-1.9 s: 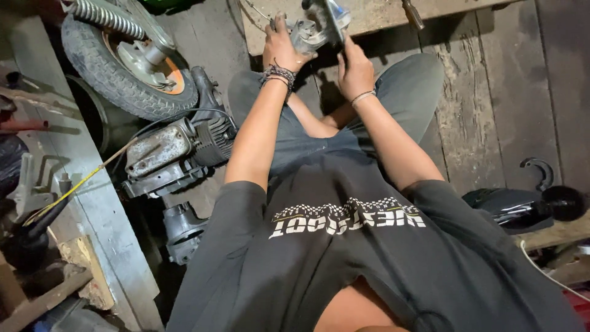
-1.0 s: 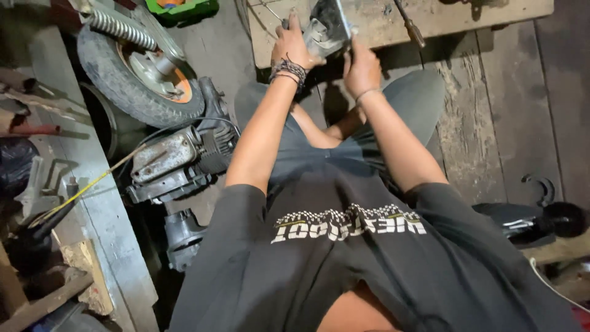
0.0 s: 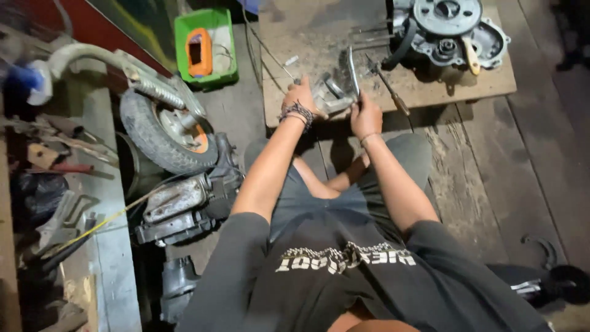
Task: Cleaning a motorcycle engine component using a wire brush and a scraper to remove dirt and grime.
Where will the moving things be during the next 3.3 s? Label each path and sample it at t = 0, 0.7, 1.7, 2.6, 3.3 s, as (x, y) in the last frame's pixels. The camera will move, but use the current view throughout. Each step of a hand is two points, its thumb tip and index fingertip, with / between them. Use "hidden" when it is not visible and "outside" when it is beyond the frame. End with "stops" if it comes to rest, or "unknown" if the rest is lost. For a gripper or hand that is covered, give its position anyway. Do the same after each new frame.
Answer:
wire brush: (354, 77) (339, 86) (368, 92) (358, 95) (361, 94)
right hand: (354, 106)/(358, 92) (341, 116)/(345, 103) (364, 110)/(371, 92) (356, 110)/(358, 95) (354, 108)/(362, 92)

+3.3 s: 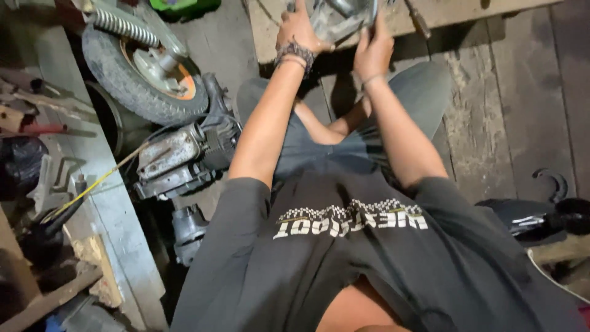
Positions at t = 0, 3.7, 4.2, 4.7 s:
metal pedal assembly with cables: (334, 20) (351, 27) (346, 30) (348, 24)
left hand: (328, 42)/outside (335, 35)/(336, 17) (326, 47)/(334, 27) (341, 42)/(333, 32)
right hand: (365, 32)/(376, 9) (412, 13)/(414, 20) unknown

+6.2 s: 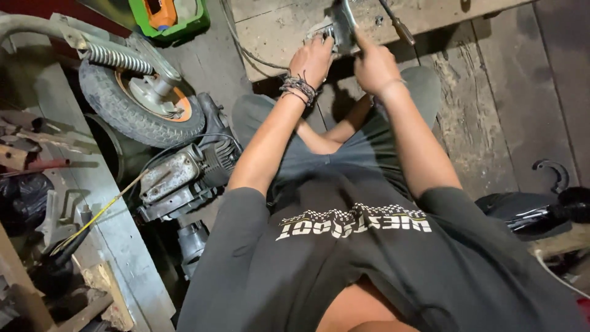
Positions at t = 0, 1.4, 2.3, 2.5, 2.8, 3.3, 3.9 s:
wire brush: (351, 20) (335, 20) (341, 23) (339, 20) (347, 29) (339, 13) (331, 5)
right hand: (365, 60)/(357, 29) (346, 51)/(341, 27) (353, 61)/(348, 43) (345, 55)/(342, 35) (355, 63)/(352, 43) (349, 51)/(346, 33) (341, 48)/(336, 13)

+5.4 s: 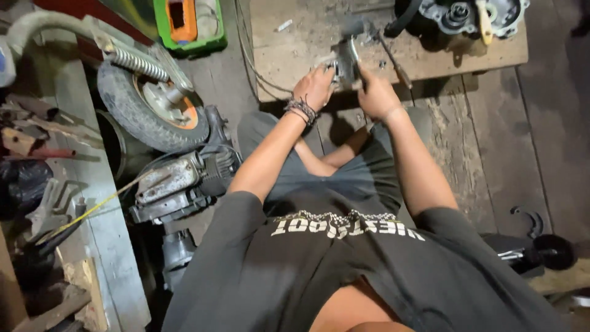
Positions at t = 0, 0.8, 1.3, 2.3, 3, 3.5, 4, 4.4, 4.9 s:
wire brush: (355, 57) (354, 68) (352, 67) (345, 50) (354, 68) (349, 63) (345, 53) (345, 57) (345, 59)
right hand: (361, 91)/(358, 67) (360, 100)/(359, 79) (356, 97)/(355, 76) (353, 87)/(349, 64) (361, 95)/(357, 75) (355, 93)/(354, 74) (352, 86)/(351, 64) (353, 90)/(351, 68) (350, 96)/(349, 72)

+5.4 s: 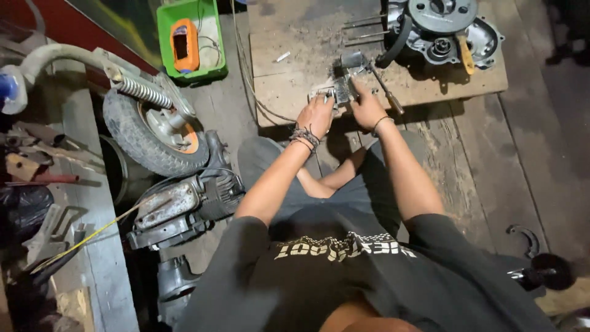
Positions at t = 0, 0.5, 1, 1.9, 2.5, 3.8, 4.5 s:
wire brush: (350, 77) (350, 76) (349, 83) (345, 82) (347, 88) (349, 88) (342, 80)
right hand: (354, 103)/(353, 84) (354, 101)/(353, 80) (356, 109)/(353, 88) (354, 117)/(349, 91) (353, 124)/(350, 97) (355, 127)/(353, 97) (349, 114)/(347, 88)

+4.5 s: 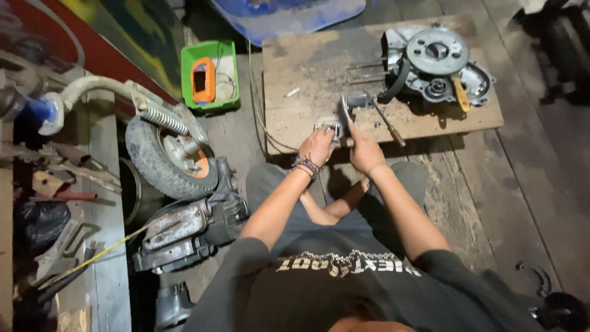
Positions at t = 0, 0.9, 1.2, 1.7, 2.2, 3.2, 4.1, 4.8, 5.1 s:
wire brush: (348, 114) (343, 118) (342, 102) (341, 110) (343, 115) (331, 113) (373, 84) (359, 100) (351, 108)
left hand: (334, 143)/(330, 132) (332, 145)/(328, 135) (333, 144)/(329, 134) (331, 142)/(329, 130) (330, 143)/(329, 131) (328, 146)/(326, 137) (319, 138)/(310, 133) (320, 135)/(313, 122) (321, 133)/(311, 122)
right hand: (353, 145)/(352, 121) (352, 152)/(348, 129) (349, 143)/(346, 116) (357, 146)/(350, 120) (365, 135)/(349, 118) (353, 133)/(340, 119) (382, 106)/(384, 85) (375, 115)/(375, 106) (370, 114)/(376, 113)

